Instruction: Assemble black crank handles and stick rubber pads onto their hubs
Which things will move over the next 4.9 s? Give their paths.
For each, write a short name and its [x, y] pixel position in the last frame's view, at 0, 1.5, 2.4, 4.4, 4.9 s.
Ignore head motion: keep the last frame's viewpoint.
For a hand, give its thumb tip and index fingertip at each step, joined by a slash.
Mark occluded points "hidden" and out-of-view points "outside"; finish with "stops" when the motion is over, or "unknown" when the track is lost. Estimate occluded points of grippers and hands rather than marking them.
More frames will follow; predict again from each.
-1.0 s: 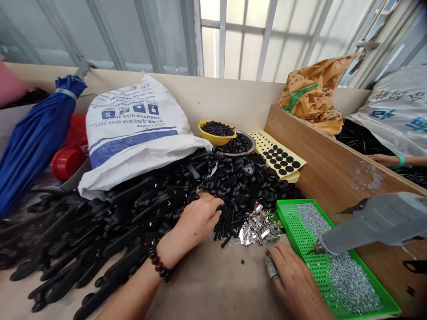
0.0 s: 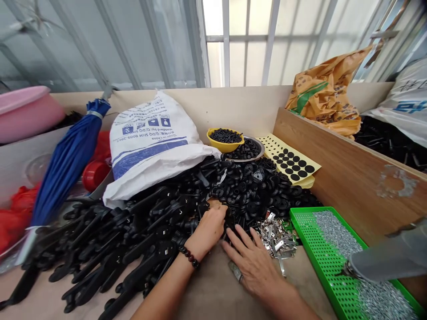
pile of short black pins: [235, 224] [228, 210] [238, 222] stops
left hand: [220, 219]/[230, 213] [227, 218]/[223, 209] [225, 204]/[229, 198] unknown
right hand: [234, 265]/[221, 242] [223, 231]/[214, 220] [256, 250]/[245, 239] unknown

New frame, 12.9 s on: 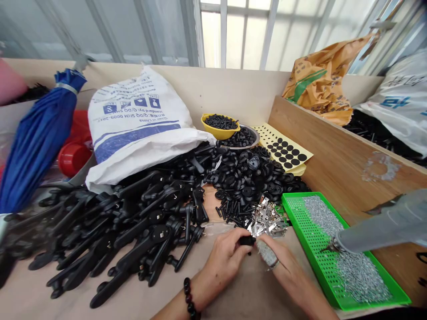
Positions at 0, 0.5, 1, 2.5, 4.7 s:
black cylindrical plastic knob: [247, 240] [242, 234] [245, 240] [250, 260] [250, 260]
left hand: [248, 247]/[254, 241] [245, 244]/[248, 233] [247, 250]/[252, 238] [256, 232]/[268, 240] [258, 210]/[261, 207]
right hand: [265, 248]/[257, 254] [269, 210]/[262, 203] [283, 245]/[273, 238] [273, 235]/[266, 238] [272, 234]/[267, 229]

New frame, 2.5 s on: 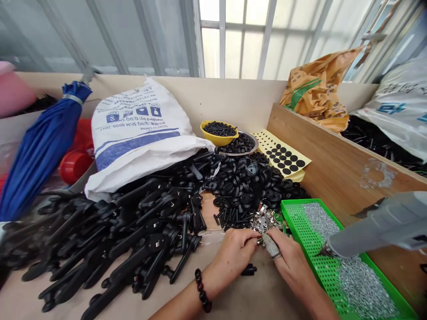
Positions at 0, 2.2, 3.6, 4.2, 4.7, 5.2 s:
black round hub disc: hidden [254, 220] [252, 242] [250, 241] [259, 249] [255, 251]
small silver metal clip: hidden [266, 225] [264, 245] [262, 249] [258, 244] [256, 252]
left hand: [254, 241]/[266, 250] [256, 218]/[258, 214] [253, 242]/[256, 231] [254, 255]/[255, 236] [257, 262]/[261, 245] [255, 254]/[258, 249]
right hand: [272, 244]/[264, 247] [270, 243]/[265, 237] [282, 265]/[268, 258] [289, 279]/[274, 281] [275, 268]/[264, 272] [280, 269]/[267, 268]

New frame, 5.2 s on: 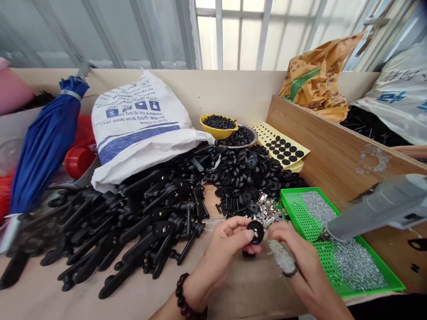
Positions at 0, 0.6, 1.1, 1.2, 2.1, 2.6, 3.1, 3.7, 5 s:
black cylindrical plastic knob: [248, 254] [248, 254] [248, 254] [248, 254] [248, 254] [248, 254] [248, 254] [251, 248] [264, 261]
black round hub disc: [255, 232] [258, 243] [258, 251] [258, 253] [250, 283] [252, 283] [263, 275] [281, 254] [279, 258]
small silver metal clip: [256, 233] [256, 244] [255, 250] [256, 252] [249, 283] hidden hidden hidden [273, 256]
left hand: [255, 235]/[258, 230] [258, 246]/[260, 244] [260, 251]/[260, 247] [261, 254]/[260, 247] [256, 285]/[256, 274] [258, 284]/[260, 276] [259, 278]/[267, 270] [251, 255]/[255, 251] [264, 254]/[268, 260]
right hand: [278, 248]/[266, 247] [274, 252]/[259, 246] [273, 257]/[261, 252] [274, 260]/[261, 254] [261, 285]/[253, 290] [263, 286]/[254, 287] [276, 289]/[268, 300] [284, 254]/[280, 258] [292, 266]/[282, 262]

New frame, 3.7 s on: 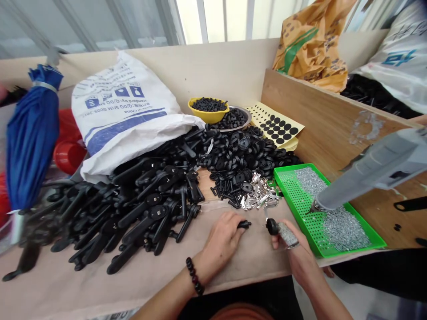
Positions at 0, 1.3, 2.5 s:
black cylindrical plastic knob: [244, 224] [253, 233] [259, 235]
black round hub disc: [272, 227] [267, 230] [267, 234]
left hand: [243, 230]/[248, 226] [251, 227]/[257, 232] [255, 242]/[265, 236]
right hand: [274, 226]/[271, 230] [280, 235]/[270, 233] [264, 232]/[262, 241]

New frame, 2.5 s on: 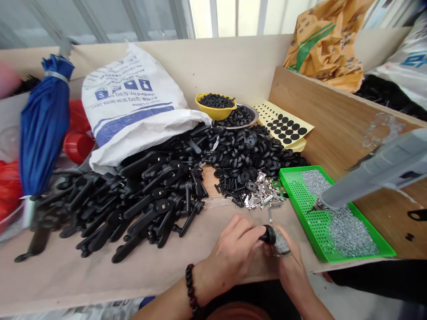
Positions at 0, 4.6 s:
left hand: [259, 242]/[270, 237] [228, 133]/[225, 127]

